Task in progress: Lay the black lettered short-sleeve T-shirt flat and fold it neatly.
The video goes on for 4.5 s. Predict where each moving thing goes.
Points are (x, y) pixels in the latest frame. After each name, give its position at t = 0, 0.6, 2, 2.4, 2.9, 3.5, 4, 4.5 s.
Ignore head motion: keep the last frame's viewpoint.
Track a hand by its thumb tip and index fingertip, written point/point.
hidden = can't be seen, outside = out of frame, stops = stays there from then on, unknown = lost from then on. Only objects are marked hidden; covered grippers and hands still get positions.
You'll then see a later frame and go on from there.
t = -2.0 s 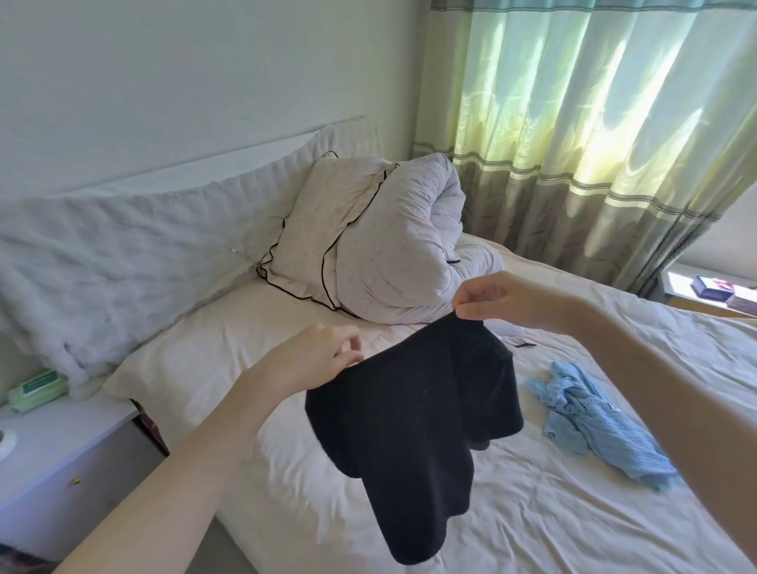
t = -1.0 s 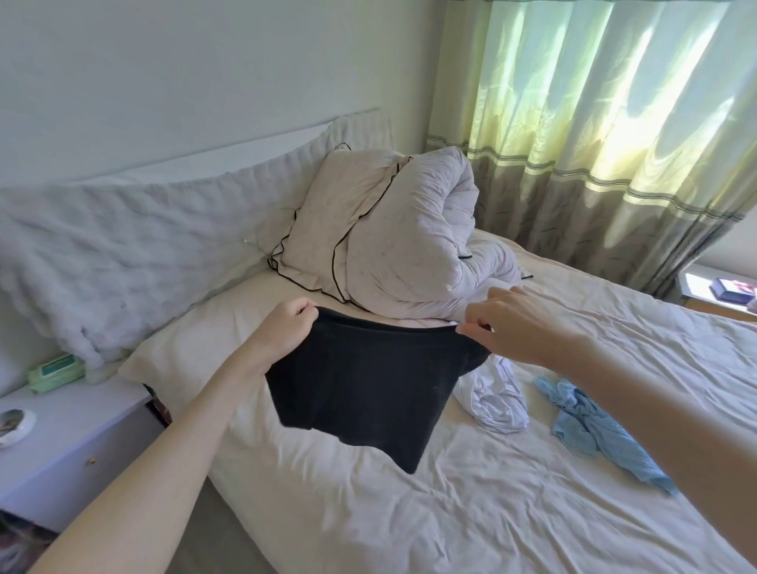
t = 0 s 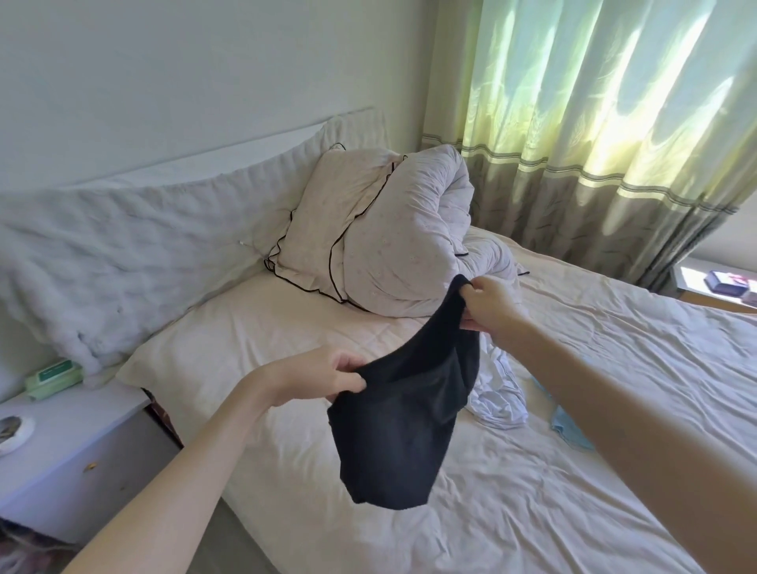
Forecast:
black lettered T-shirt: (402, 417) (377, 393) (384, 420) (394, 505) (414, 510) (365, 434) stops
left hand: (365, 383)/(386, 394) (385, 287)/(386, 287) (301, 327)/(306, 326) (297, 412)/(301, 419) (313, 392)/(303, 396) (323, 350)/(317, 352) (295, 369)/(296, 370) (304, 393)/(303, 395)
right hand: (462, 288)/(457, 297) (414, 296)/(411, 291) (473, 339)/(462, 339) (475, 398)/(481, 410) (476, 372)/(481, 383) (405, 351)/(408, 355) (376, 385)/(379, 372) (345, 402)/(351, 396)

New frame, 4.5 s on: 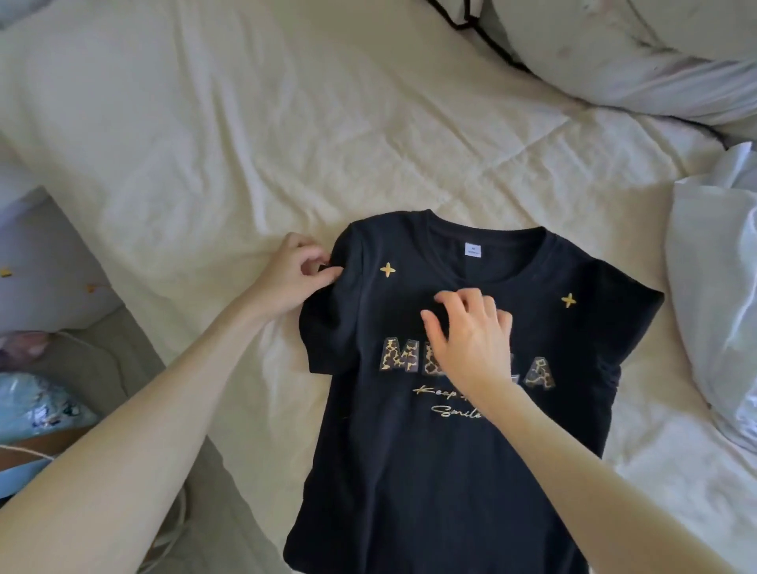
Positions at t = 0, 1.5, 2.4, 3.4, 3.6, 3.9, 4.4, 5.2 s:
black lettered T-shirt: (455, 408) (453, 420) (475, 420) (508, 421) (508, 423) (507, 424) (500, 421) (499, 420)
left hand: (337, 269)/(336, 270) (256, 272)/(258, 244) (438, 387)/(444, 340) (674, 326)/(668, 321) (673, 318)/(666, 314) (672, 311)/(666, 305) (677, 316)/(671, 311) (670, 311)/(662, 304)
right hand: (428, 314)/(441, 296) (300, 395)/(296, 374) (677, 390)/(682, 387) (626, 408)/(650, 411) (619, 398)/(623, 384) (644, 405)/(645, 435) (637, 403)/(656, 386) (648, 409)/(656, 452)

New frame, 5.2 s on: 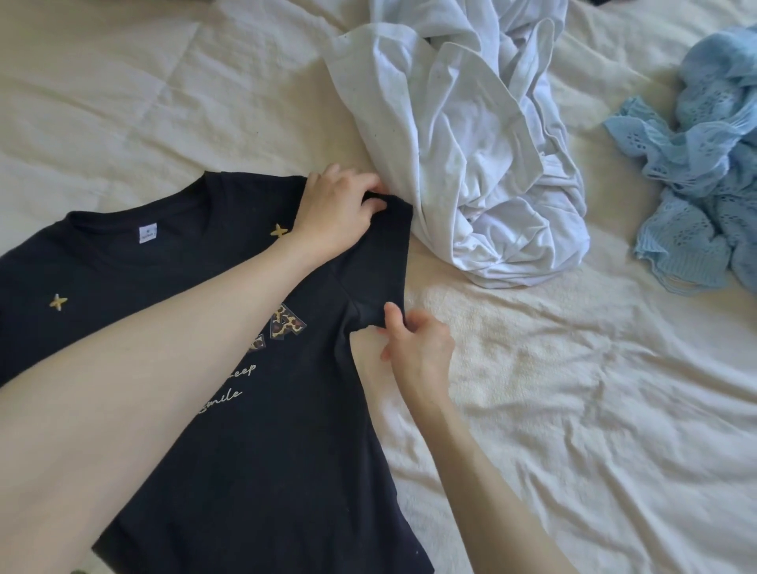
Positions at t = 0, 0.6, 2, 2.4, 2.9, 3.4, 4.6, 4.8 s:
black lettered T-shirt: (225, 398) (207, 413) (201, 442) (182, 443) (118, 447) (189, 439) (179, 419) (177, 421)
left hand: (382, 191)/(382, 185) (317, 482)/(325, 438) outside outside outside (32, 417)/(21, 400) (33, 415)/(44, 420) (65, 410)/(71, 408)
right hand: (393, 302)/(403, 342) (379, 486)/(381, 492) (435, 563)/(442, 537) (144, 485)/(150, 425) outside (89, 347)/(129, 351) (10, 258)/(56, 235) (51, 354)/(43, 320)

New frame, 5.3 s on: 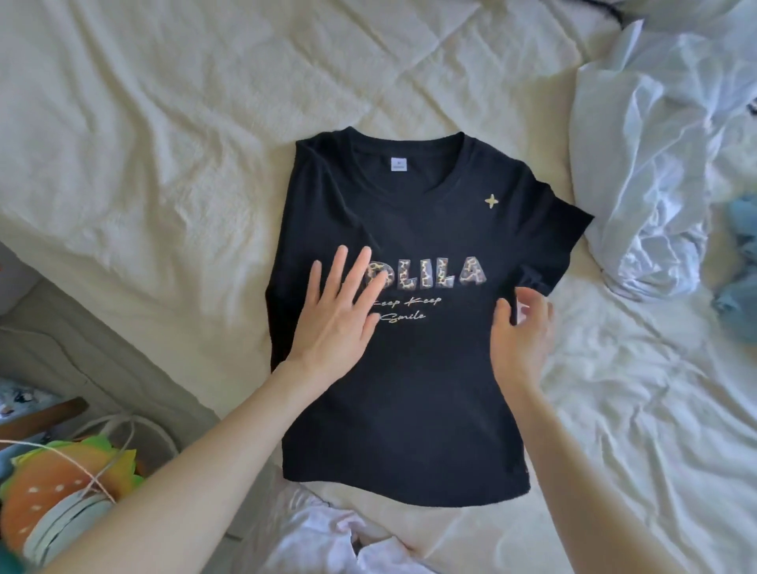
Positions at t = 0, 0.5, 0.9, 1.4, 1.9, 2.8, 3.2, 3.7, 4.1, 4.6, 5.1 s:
black lettered T-shirt: (402, 318) (401, 317) (425, 319) (417, 317) (407, 317) (400, 315) (397, 316) (420, 341) (406, 247) (394, 227) (394, 262)
left hand: (371, 312)/(377, 270) (407, 253)/(425, 248) (512, 170)/(477, 186) (489, 172)/(490, 156) (464, 247)/(480, 220) (299, 371)/(290, 376) (291, 493)/(288, 489) (266, 441)/(283, 432) (271, 148)/(288, 162) (292, 265)/(278, 273) (272, 326)/(274, 332)
right hand: (506, 298)/(517, 289) (545, 271)/(553, 264) (473, 339)/(466, 325) (498, 290)/(500, 297) (468, 290)/(477, 261) (505, 421)/(504, 423) (513, 477)/(510, 481) (567, 390)/(551, 397) (552, 165)/(536, 166) (500, 259)/(508, 269) (510, 333)/(506, 336)

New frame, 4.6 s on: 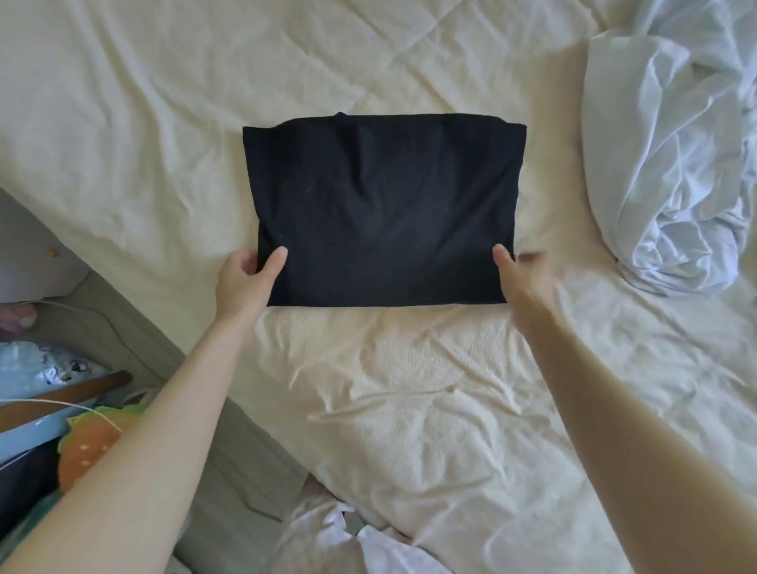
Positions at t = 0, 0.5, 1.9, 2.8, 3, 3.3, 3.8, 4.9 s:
black lettered T-shirt: (386, 213) (384, 251) (470, 262) (470, 375) (469, 356) (449, 340) (457, 338) (455, 338)
left hand: (281, 249)/(270, 257) (260, 306)/(262, 313) (391, 344)/(448, 310) (387, 378)/(413, 375) (391, 290)/(397, 277) (410, 306)/(397, 301) (403, 286)/(376, 276) (396, 308)/(388, 298)
right hand: (497, 247)/(508, 258) (505, 325)/(503, 328) (511, 318)/(514, 314) (521, 397)/(518, 422) (539, 326)/(530, 327) (461, 334)/(493, 295) (511, 306)/(519, 282) (502, 323)/(491, 328)

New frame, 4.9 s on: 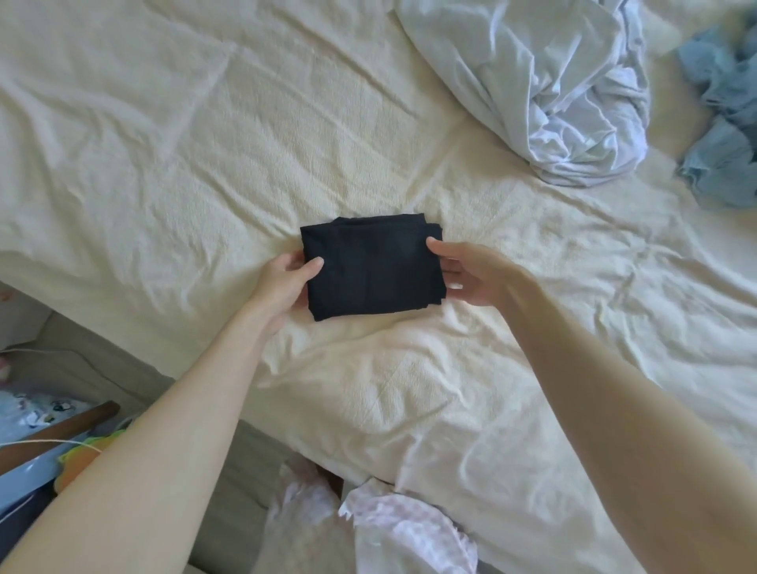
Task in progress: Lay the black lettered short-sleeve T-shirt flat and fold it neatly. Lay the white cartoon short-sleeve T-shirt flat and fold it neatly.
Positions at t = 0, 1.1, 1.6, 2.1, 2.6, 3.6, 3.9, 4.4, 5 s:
black lettered T-shirt: (373, 266) (430, 560) outside outside outside outside outside outside hidden
left hand: (318, 256)/(315, 251) outside/(380, 548) outside outside outside outside outside outside outside
right hand: (423, 245)/(418, 256) outside outside outside outside outside outside outside (584, 570)/(603, 486)

